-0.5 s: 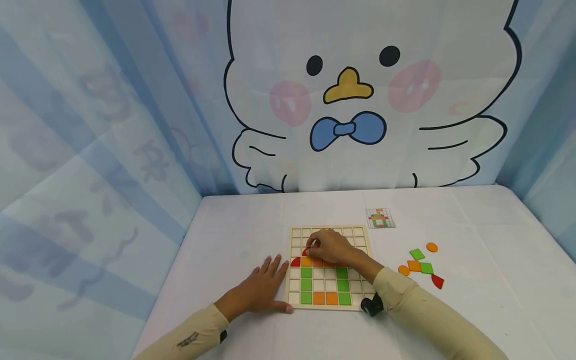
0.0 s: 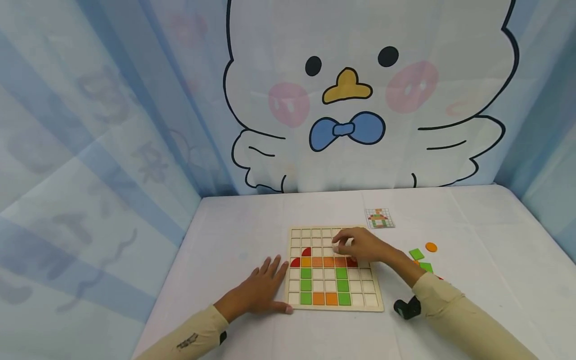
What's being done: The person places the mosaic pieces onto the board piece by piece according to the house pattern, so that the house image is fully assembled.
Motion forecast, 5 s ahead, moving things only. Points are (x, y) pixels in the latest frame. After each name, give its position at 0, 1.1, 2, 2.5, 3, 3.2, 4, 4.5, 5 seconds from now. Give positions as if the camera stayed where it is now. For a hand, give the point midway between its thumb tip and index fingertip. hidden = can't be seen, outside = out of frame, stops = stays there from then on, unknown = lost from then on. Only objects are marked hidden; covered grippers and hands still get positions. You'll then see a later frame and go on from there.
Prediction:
green square tile: (416, 254) (415, 253) (414, 253) (407, 248) (391, 247) (381, 246) (355, 247) (338, 245) (324, 249)
right hand: (335, 246) (412, 252) (410, 254) (402, 248) (389, 246) (382, 246) (355, 248) (340, 246) (326, 247)

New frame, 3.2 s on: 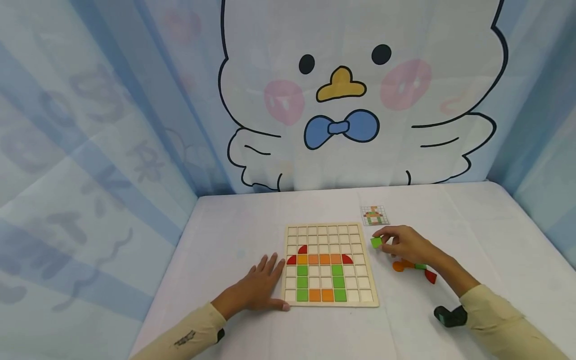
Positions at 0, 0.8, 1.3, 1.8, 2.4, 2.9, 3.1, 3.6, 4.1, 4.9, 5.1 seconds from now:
green square tile: (376, 242) (350, 244) (333, 242) (319, 246) (312, 249) stops
right hand: (377, 242) (350, 245) (335, 243) (322, 245) (314, 248) (315, 247) (315, 247) (316, 245) (353, 240) (413, 256) (414, 260)

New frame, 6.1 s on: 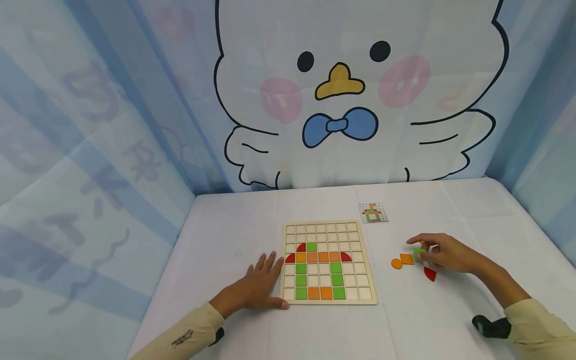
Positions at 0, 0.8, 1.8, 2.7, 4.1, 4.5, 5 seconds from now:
green square tile: (419, 254) (384, 248) (343, 244) (324, 245) stops
right hand: (411, 251) (384, 248) (345, 245) (324, 244) (324, 244) (344, 244) (398, 252)

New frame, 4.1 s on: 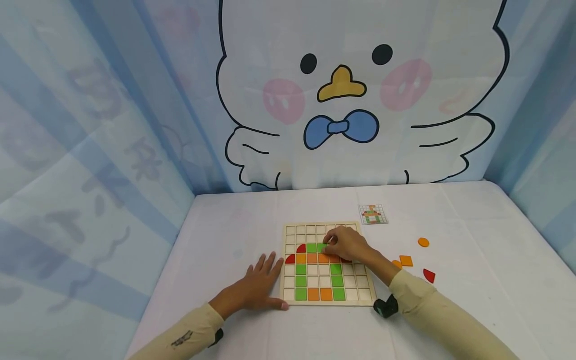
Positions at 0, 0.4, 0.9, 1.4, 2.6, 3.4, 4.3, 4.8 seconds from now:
red quarter-circle tile: (429, 276) (429, 276) (429, 276) (429, 275) (426, 272) (392, 267) (357, 253) (342, 249)
right hand: (325, 246) (345, 245) (398, 254) (424, 270) (417, 267) (391, 263) (356, 255) (342, 248)

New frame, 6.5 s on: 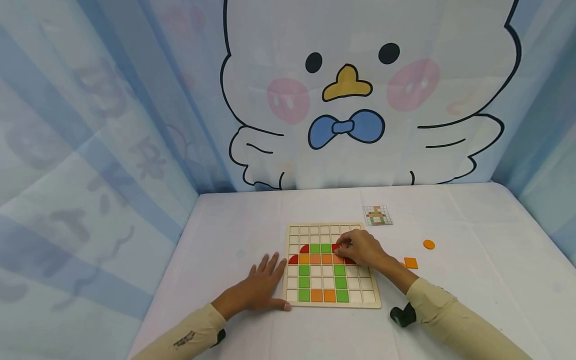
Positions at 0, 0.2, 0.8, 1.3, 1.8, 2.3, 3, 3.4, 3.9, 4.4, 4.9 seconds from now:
orange square tile: (410, 263) (410, 263) (410, 263) (410, 263) (410, 263) (410, 262) (411, 262) (410, 260) (413, 258) (399, 254) (374, 253)
right hand: (337, 248) (338, 247) (338, 248) (347, 243) (388, 241) (408, 259) (409, 264) (408, 263) (409, 255) (397, 252) (375, 252)

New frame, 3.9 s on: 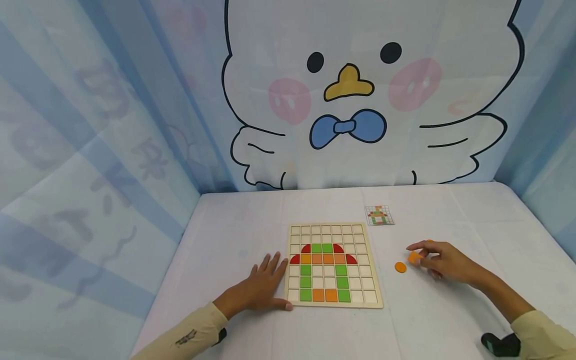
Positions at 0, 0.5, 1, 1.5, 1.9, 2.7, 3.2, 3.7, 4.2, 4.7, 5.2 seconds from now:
orange square tile: (415, 258) (401, 254) (375, 253) (357, 242) (342, 237) (326, 238) stops
right hand: (411, 255) (398, 252) (376, 252) (358, 242) (344, 237) (328, 236) (328, 237) (328, 236) (328, 236) (352, 234) (389, 254)

